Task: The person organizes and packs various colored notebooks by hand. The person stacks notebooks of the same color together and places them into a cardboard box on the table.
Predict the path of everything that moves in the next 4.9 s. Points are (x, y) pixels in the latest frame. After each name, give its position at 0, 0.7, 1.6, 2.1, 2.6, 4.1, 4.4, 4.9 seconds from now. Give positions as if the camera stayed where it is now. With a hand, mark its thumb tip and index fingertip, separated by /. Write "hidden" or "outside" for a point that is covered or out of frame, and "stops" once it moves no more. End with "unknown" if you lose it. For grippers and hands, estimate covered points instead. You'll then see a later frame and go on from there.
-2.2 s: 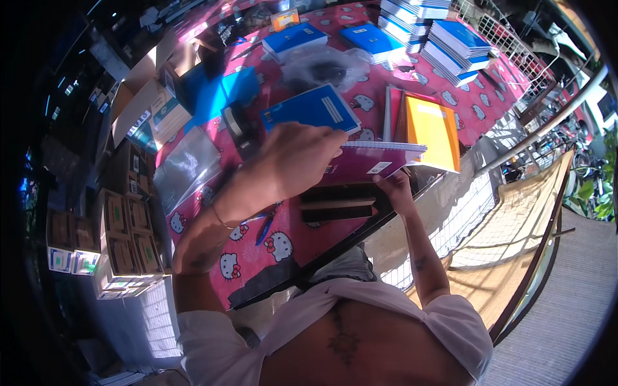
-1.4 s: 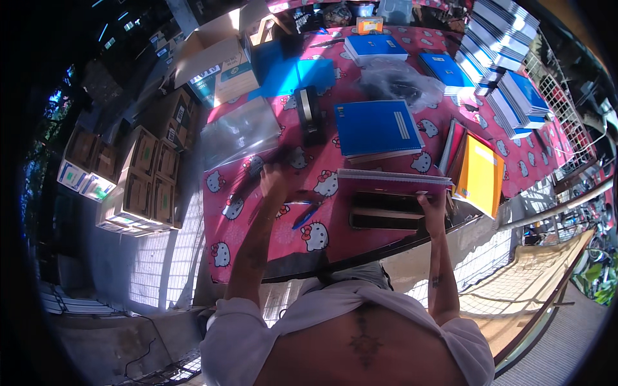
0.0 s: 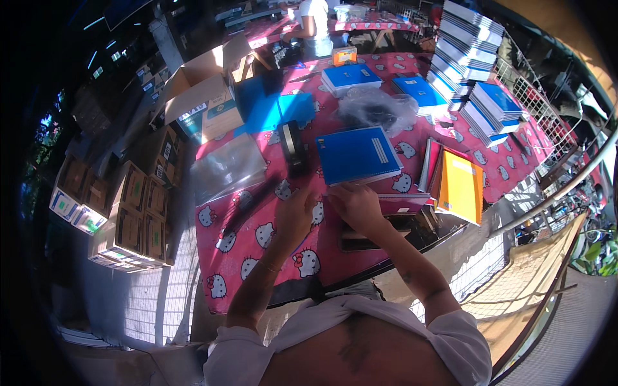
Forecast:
purple spiral notebook: (388, 203) (389, 199) (399, 200) (366, 202) (367, 203) (365, 200) (368, 197) (370, 194)
thin spiral binding coil: (275, 207) (286, 202) (310, 194) (329, 189) (342, 191) (353, 185) (357, 185) (372, 185)
left hand: (315, 196)/(311, 195) (324, 200)/(325, 190) (340, 202)/(318, 175) (351, 221)/(338, 193) (357, 221)/(345, 192) (382, 230)/(383, 197) (392, 223)/(392, 189) (402, 240)/(406, 205)
right hand: (333, 198)/(333, 192) (339, 198)/(334, 190) (357, 200)/(349, 188) (381, 194)/(376, 180) (374, 199)/(366, 183) (395, 211)/(394, 201) (397, 209)/(395, 194) (400, 209)/(400, 191)

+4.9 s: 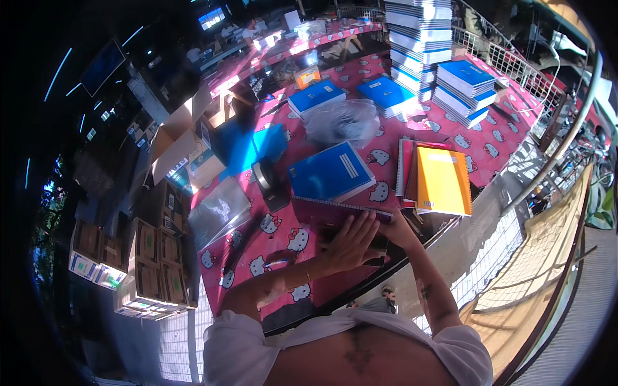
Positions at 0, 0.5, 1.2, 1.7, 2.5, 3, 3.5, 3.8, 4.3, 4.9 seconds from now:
purple spiral notebook: (338, 213) (339, 214) (371, 219) (384, 221) (351, 223) (395, 189) (423, 171) (420, 176) (433, 177) (461, 186)
stack of assorted notebooks with yellow cover: (439, 179) (439, 179) (439, 179) (439, 179) (439, 179) (439, 179) (452, 189) (446, 194) (444, 163) (465, 176)
blue-handled pliers: (281, 258) (281, 258) (289, 259) (326, 255) (299, 242) hidden hidden hidden hidden (291, 257)
thin spiral binding coil: (338, 205) (340, 205) (371, 207) (382, 209) (357, 212) (397, 161) hidden hidden hidden hidden
left hand: (380, 251)/(376, 216) (386, 242)/(376, 208) (293, 267)/(286, 253) (316, 244)/(329, 250) (300, 251)/(298, 236) (366, 184)/(362, 173) (405, 165)/(385, 156) (410, 164)/(398, 172) (412, 169)/(410, 160) (439, 186)/(435, 155)
right hand: (372, 222)/(368, 204) (370, 222)/(369, 207) (342, 251)/(335, 234) (330, 213)/(335, 207) (349, 221)/(347, 202) (420, 179)/(417, 153) (464, 167)/(461, 171) (447, 166)/(450, 168) (460, 188)/(465, 167) (482, 201)/(506, 171)

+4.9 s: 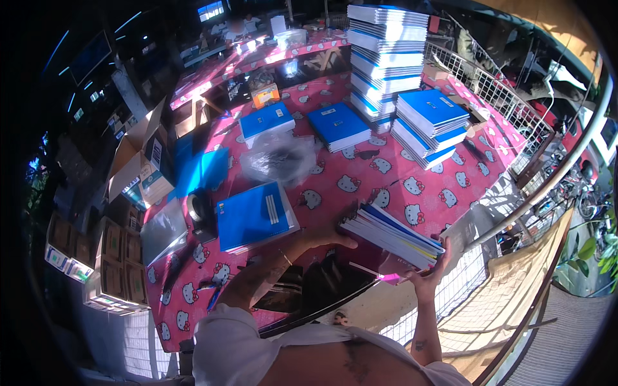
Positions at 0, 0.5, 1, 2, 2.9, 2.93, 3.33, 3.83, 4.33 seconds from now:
purple spiral notebook: (384, 251) (385, 250) (380, 246) (366, 217) stops
stack of assorted notebooks with yellow cover: (396, 236) (395, 234) (385, 205) (335, 232) (335, 232) (335, 232) hidden hidden hidden
light blue spiral notebook: (252, 216) (252, 216) (252, 216) (252, 216) (249, 216) (245, 216) (274, 266) (299, 266) (304, 265)
left hand: (356, 249)/(361, 210) (362, 249)/(364, 209) (367, 233)/(362, 215) (274, 287)/(257, 270) (262, 239)/(263, 230) (257, 234)/(258, 226) (250, 259)/(251, 247) (269, 267)/(272, 255) (269, 271)/(275, 257)
right hand: (404, 274)/(448, 238) (399, 264)/(436, 238) (403, 239)/(420, 221) (291, 282)/(288, 255) (295, 290)/(287, 278) (294, 291)/(287, 278) (312, 272)/(315, 250) (318, 273)/(321, 260) (318, 273)/(323, 260)

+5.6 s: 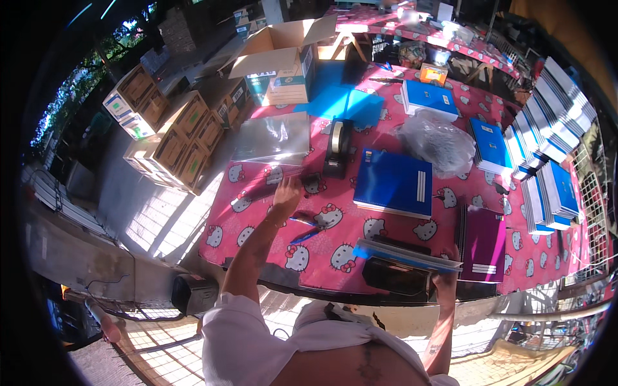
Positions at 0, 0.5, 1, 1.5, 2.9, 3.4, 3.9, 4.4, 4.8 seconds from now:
light blue spiral notebook: (406, 257) (424, 261) (424, 259) (424, 261) (431, 261) (427, 261) (429, 260) (400, 253) (399, 253)
thin spiral binding coil: hidden (278, 190) (304, 216) (324, 221) (330, 215) (341, 218) (354, 218) (362, 220) (365, 223)
left hand: (300, 189)/(297, 180) (310, 193)/(308, 184) (331, 221)/(331, 205) (354, 232)/(357, 224) (361, 231)/(366, 220) (375, 256)/(365, 221) (382, 256)/(372, 218) (376, 237)/(374, 219) (383, 271)/(379, 241)
right hand: (435, 276)/(455, 253) (379, 239)/(379, 229) (380, 234)/(378, 226) (378, 232)/(374, 223) (380, 239)/(375, 229) (386, 237)/(381, 225) (389, 237)/(386, 226) (408, 251)/(408, 238) (409, 251)/(408, 239)

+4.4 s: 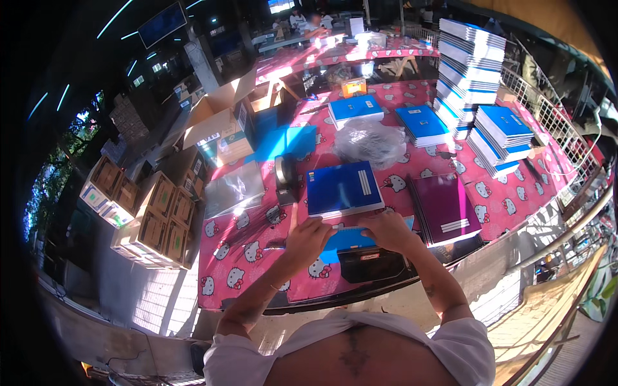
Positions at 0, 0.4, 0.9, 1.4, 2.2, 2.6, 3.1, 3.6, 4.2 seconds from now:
light blue spiral notebook: (353, 238) (354, 240) (359, 238) (371, 240) (368, 240) (369, 238) (347, 235) (357, 232) (376, 258)
thin spiral binding coil: (314, 227) (320, 230) (328, 227) (340, 232) (346, 227) (350, 223) (353, 224) (360, 220) (378, 261)
left hand: (332, 236)/(324, 222) (355, 265)/(339, 240) (364, 254)/(348, 225) (363, 239)/(354, 230) (371, 253)/(361, 222) (379, 244)/(371, 212) (399, 240)/(389, 206) (411, 261)/(408, 226) (340, 259)/(346, 259)
right hand: (365, 237)/(360, 226) (364, 236)/(360, 227) (363, 236)/(357, 222) (398, 244)/(396, 214) (386, 243)/(382, 230) (384, 247)/(382, 235) (389, 246)/(386, 234) (392, 245)/(391, 232) (360, 289)/(348, 280)

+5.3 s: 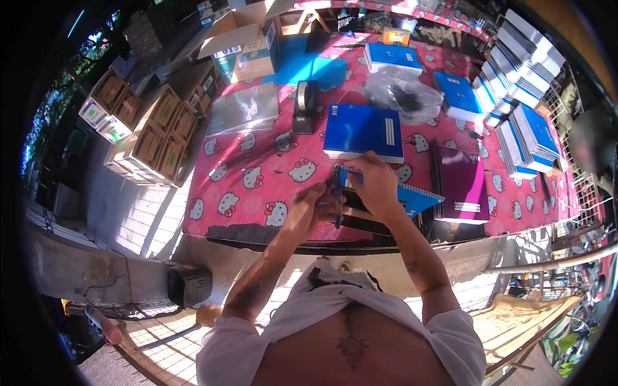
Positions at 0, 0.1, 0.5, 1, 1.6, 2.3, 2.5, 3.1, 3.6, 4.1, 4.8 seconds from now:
light blue spiral notebook: (402, 196) (402, 195) (388, 186) (459, 187) (470, 183) stops
dark blue notebook: (364, 131) (364, 131) (364, 131) (364, 131) (367, 129) (364, 124) (367, 123) (389, 151) (413, 178) (409, 179) (389, 182)
blue-handled pliers: (338, 198) (336, 197) (285, 202) (284, 204) (282, 206) (282, 206) (282, 206) (282, 206) (282, 206) (282, 206) hidden
thin spiral binding coil: (402, 186) (402, 186) (383, 180) hidden hidden hidden hidden hidden hidden hidden hidden
left hand: (320, 185)/(333, 184) (322, 185)/(333, 184) (291, 203)/(291, 188) (302, 171)/(302, 159) (351, 154)/(356, 147) (353, 142)/(354, 140) (355, 143)/(356, 141) (382, 122)/(394, 113) (398, 162)/(413, 153) (398, 162)/(413, 153) (375, 176)/(390, 165)
right hand: (352, 175)/(350, 166) (352, 177)/(349, 167) (392, 188)/(392, 168) (475, 184)/(480, 177) (445, 180)/(456, 167) (393, 163)/(399, 153) (397, 159)/(401, 149) (411, 175)/(420, 152) (405, 202)/(408, 193) (403, 200)/(405, 192) (397, 201)/(404, 186)

